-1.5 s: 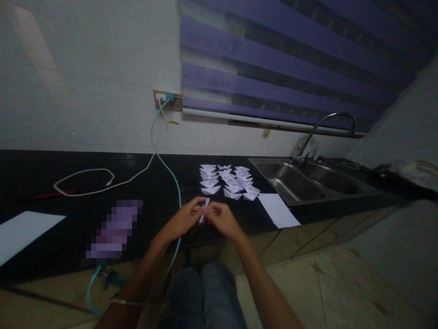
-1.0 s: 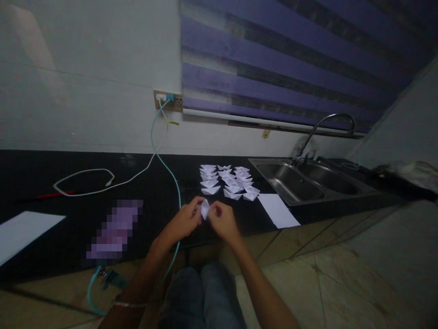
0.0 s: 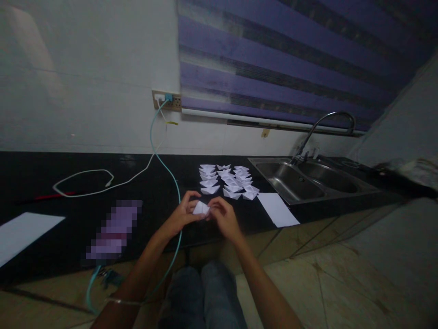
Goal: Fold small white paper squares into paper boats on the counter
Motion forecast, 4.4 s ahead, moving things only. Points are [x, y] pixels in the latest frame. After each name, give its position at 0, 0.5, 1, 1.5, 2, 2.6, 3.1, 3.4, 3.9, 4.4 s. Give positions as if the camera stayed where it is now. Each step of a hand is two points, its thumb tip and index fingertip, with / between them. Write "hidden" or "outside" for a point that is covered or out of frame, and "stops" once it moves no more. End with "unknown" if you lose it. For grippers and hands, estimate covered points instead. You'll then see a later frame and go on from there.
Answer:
folded white paper boat: [201, 208] [205, 216] [205, 217] [204, 215] [202, 205] [202, 208] [207, 208] [206, 210] stops
left hand: [206, 217]/[200, 199] [207, 213]/[202, 210] [206, 208]/[205, 214] [204, 207]/[201, 217] [193, 198]/[193, 208] [196, 200]/[195, 210] [208, 213]/[206, 211] [207, 210]/[202, 221] [204, 206]/[199, 231] [200, 203]/[194, 229]
right hand: [210, 210]/[209, 206] [206, 212]/[207, 214] [206, 210]/[206, 211] [207, 210]/[208, 210] [213, 201]/[215, 203] [208, 206]/[206, 205] stops

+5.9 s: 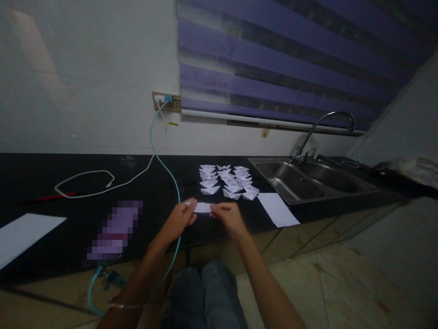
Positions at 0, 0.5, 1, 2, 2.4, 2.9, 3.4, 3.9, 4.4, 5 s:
folded white paper boat: [203, 207] [203, 209] [206, 212] [202, 213] [206, 213] [206, 213] [206, 209] [208, 199] [211, 198] [212, 197]
left hand: [198, 202]/[195, 215] [200, 203]/[199, 216] [201, 206]/[198, 223] [205, 204]/[197, 226] [206, 206]/[203, 221] [207, 208]/[205, 220] [203, 205]/[202, 223] [203, 203]/[205, 213] [204, 205]/[205, 218] [206, 206]/[206, 220]
right hand: [211, 206]/[210, 213] [207, 211]/[206, 213] [207, 214]/[206, 220] [207, 213]/[206, 212] [209, 213]/[206, 211] [214, 214]/[210, 210] [212, 209]/[209, 211] [213, 199]/[212, 202] [217, 198]/[215, 198] [285, 233]/[270, 214]

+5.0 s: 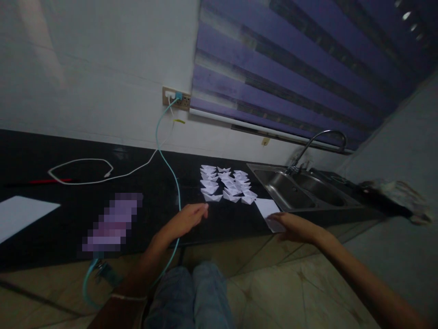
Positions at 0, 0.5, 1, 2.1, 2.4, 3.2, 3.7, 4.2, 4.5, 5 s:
white paper square: [270, 213] [270, 213] [270, 213] [272, 209] [273, 209] [285, 204] [288, 188] [219, 150] [216, 154] [216, 165]
left hand: [209, 205]/[206, 219] [208, 206]/[205, 219] [209, 207]/[205, 220] [211, 210]/[206, 221] [210, 212]/[210, 221] [199, 199]/[198, 212] [204, 194]/[200, 206] [217, 152]/[216, 157] [216, 154]/[213, 154] [206, 155]/[218, 166]

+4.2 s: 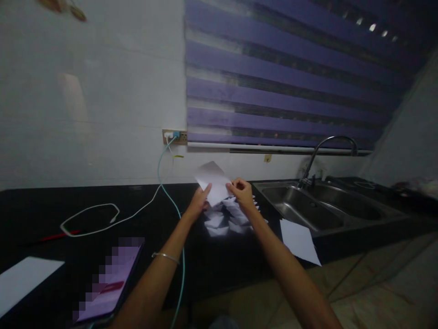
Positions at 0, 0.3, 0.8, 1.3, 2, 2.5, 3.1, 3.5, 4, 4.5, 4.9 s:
white paper square: [214, 182] [214, 184] [214, 196] [211, 195] [209, 193] [206, 188] [208, 187] [210, 187] [211, 188] [209, 191] [210, 194]
left hand: [213, 183]/[214, 187] [214, 184]/[212, 184] [204, 186]/[219, 195] [209, 191]/[208, 192] [209, 193]/[208, 198] [207, 189]/[204, 192] [210, 191]/[205, 207] [210, 191]/[206, 209] [210, 191]/[208, 206] [211, 197]/[208, 197] [206, 192]/[205, 194]
right hand: [228, 184]/[236, 190] [217, 184]/[216, 179] [217, 194]/[214, 189] [220, 188]/[217, 184] [215, 190]/[217, 193] [216, 189]/[213, 197] [217, 186]/[216, 194] [213, 190]/[212, 199] [214, 190]/[213, 198] [211, 194]/[214, 202] [213, 196]/[217, 205]

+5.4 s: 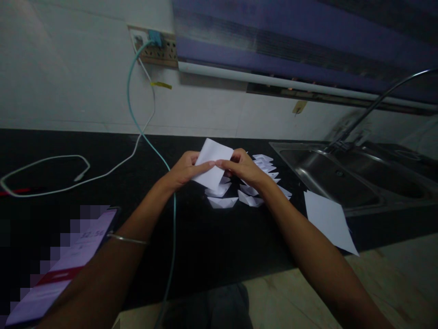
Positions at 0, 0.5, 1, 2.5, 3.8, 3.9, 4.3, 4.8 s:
white paper square: [213, 163] [215, 158] [216, 152] [215, 160] [215, 157] [214, 157] [215, 156] [212, 159]
left hand: [218, 165]/[215, 167] [218, 158]/[213, 173] [218, 151]/[211, 170] [211, 152]/[207, 168] [206, 156]/[205, 153] [204, 155]/[204, 153] [203, 156]/[206, 145] [195, 146]/[204, 144]
right hand: [217, 162]/[222, 171] [220, 156]/[224, 168] [220, 152]/[220, 162] [219, 160]/[221, 167] [220, 156]/[220, 163] [221, 156]/[218, 159] [224, 151]/[219, 145] [224, 154]/[218, 151]

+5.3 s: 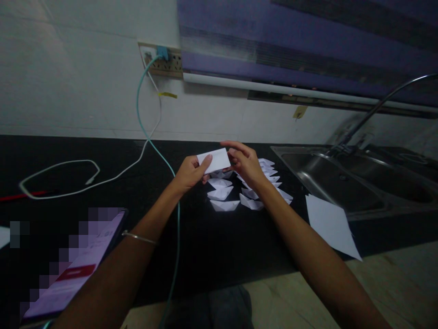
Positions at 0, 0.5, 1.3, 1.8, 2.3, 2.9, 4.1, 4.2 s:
left hand: [215, 157]/[211, 172] [214, 156]/[210, 166] [219, 162]/[216, 171] [212, 155]/[213, 172] [211, 155]/[213, 158] [209, 153]/[206, 158] [215, 163]/[214, 159] [215, 163]/[214, 159]
right hand: [228, 150]/[221, 145] [219, 160]/[221, 165] [219, 161]/[219, 163] [220, 161]/[218, 164] [224, 152]/[225, 155] [218, 158]/[217, 153] [221, 164]/[218, 157] [221, 163]/[219, 157]

